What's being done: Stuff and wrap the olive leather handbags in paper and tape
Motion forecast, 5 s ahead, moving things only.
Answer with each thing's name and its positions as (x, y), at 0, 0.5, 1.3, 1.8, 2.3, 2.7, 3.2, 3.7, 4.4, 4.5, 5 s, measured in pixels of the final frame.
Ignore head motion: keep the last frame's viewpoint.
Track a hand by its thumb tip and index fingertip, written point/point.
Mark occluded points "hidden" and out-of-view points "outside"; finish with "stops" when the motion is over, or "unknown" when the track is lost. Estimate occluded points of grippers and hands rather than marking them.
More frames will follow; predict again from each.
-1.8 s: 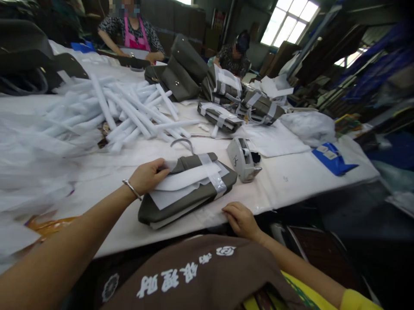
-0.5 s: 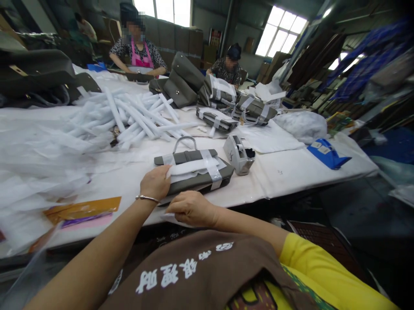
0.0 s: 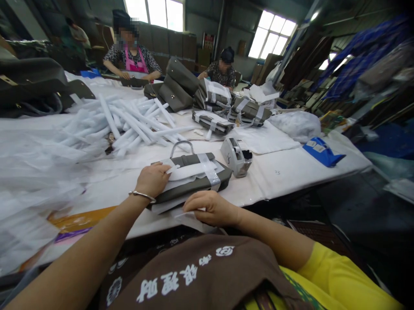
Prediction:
translucent white paper strip: (169, 168) (179, 184) (165, 181) (170, 178) (170, 180) (171, 179) (171, 180) (168, 168) (170, 179) stops
left hand: (171, 171)/(173, 173) (175, 176)/(178, 174) (170, 159)/(169, 164) (170, 168)/(169, 174) (170, 175)/(172, 174) (173, 182)/(175, 178) (170, 185)/(175, 182) (165, 141)/(165, 145) (174, 181)/(176, 182) (175, 184)/(177, 183) (174, 189)/(178, 183)
right hand: (191, 216)/(184, 216) (190, 182)/(189, 177) (172, 170)/(169, 170) (172, 168)/(172, 168) (171, 168)/(171, 169) (172, 168)/(172, 169) (170, 168)/(173, 170) (164, 169)/(173, 170) (173, 167)/(173, 168) stops

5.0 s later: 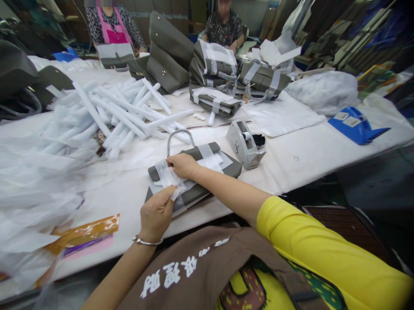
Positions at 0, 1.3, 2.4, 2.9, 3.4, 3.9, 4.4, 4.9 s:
translucent white paper strip: (169, 183) (170, 182) (168, 186) (162, 186) (164, 189) (164, 192) (163, 201) (172, 200)
left hand: (174, 197)/(178, 189) (171, 207)/(182, 195) (169, 208)/(179, 195) (153, 194)/(155, 185) (150, 186)/(154, 180) (150, 180)/(153, 175) (151, 180)/(156, 177) (153, 184)/(158, 180)
right hand: (172, 167)/(170, 167) (175, 163)/(173, 160) (170, 179)/(166, 175) (168, 170)/(168, 165) (181, 196)/(172, 181) (175, 191)/(177, 187) (173, 215)/(179, 208) (168, 190)/(170, 178)

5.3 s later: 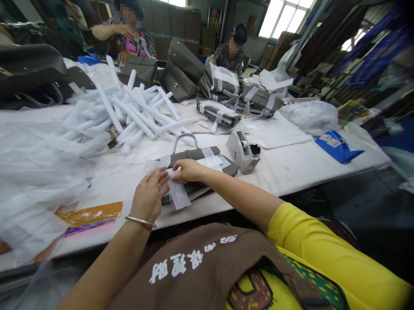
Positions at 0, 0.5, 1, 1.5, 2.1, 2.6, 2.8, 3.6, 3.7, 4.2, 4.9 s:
translucent white paper strip: (176, 188) (174, 190) (167, 181) (172, 171) stops
right hand: (173, 180)/(174, 172) (171, 175)/(173, 177) (171, 168)/(172, 169) (175, 164)/(174, 166) (177, 166)/(176, 167) (177, 164)/(175, 165) (177, 164)/(175, 165) (177, 165)/(174, 166) (177, 165)/(174, 166) (177, 164)/(175, 167) (179, 165)/(171, 161)

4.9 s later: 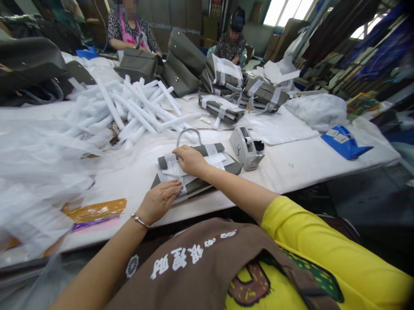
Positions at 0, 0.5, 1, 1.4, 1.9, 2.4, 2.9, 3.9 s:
left hand: (178, 194)/(184, 188) (176, 184)/(180, 184) (177, 183)/(178, 190) (177, 183)/(179, 187) (178, 189)/(183, 186) (179, 193)/(183, 189) (177, 187)/(180, 185) (178, 197)/(184, 191)
right hand: (181, 162)/(173, 158) (187, 188)/(177, 181) (180, 197)/(179, 190) (183, 189)/(184, 190) (186, 191)/(185, 189) (187, 197)/(182, 190) (186, 191)/(179, 187) (188, 191)/(189, 190)

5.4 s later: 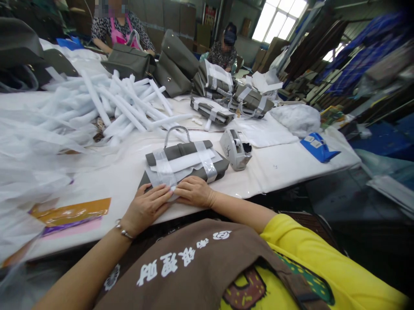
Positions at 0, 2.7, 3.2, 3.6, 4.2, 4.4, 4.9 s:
olive leather handbag with white wrapping: (185, 167) (179, 170) (182, 170) (180, 169) (179, 170) stops
piece of clear tape: hidden (247, 162) (195, 192) (169, 189) stops
left hand: (167, 203)/(175, 195) (160, 200)/(175, 192) (161, 200)/(174, 193) stops
right hand: (180, 199)/(176, 195) (248, 164)/(251, 166) (198, 197)/(198, 194) (171, 192)/(172, 191) (173, 189)/(170, 189) (174, 189)/(174, 189) (175, 189)/(178, 189)

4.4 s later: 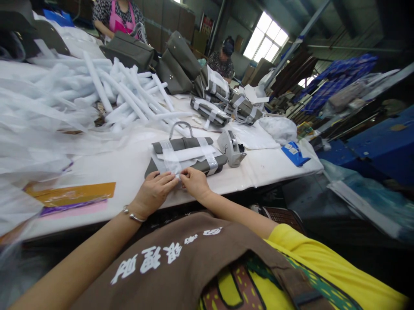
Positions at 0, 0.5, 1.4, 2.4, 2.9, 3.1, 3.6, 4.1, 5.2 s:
left hand: (170, 186)/(179, 181) (173, 184)/(180, 177) (183, 182)/(181, 178) (145, 156)/(143, 151) (150, 148)/(150, 147) (149, 147)/(150, 149) (152, 149)/(154, 148) (149, 170)/(143, 160) (167, 174)/(165, 162)
right hand: (181, 176)/(180, 176) (181, 176)/(184, 176) (190, 185)/(191, 179) (182, 194)/(174, 179) (214, 139)/(214, 136) (207, 140)/(206, 140) (208, 144)/(205, 142) (215, 155)/(215, 146) (189, 195)/(182, 180)

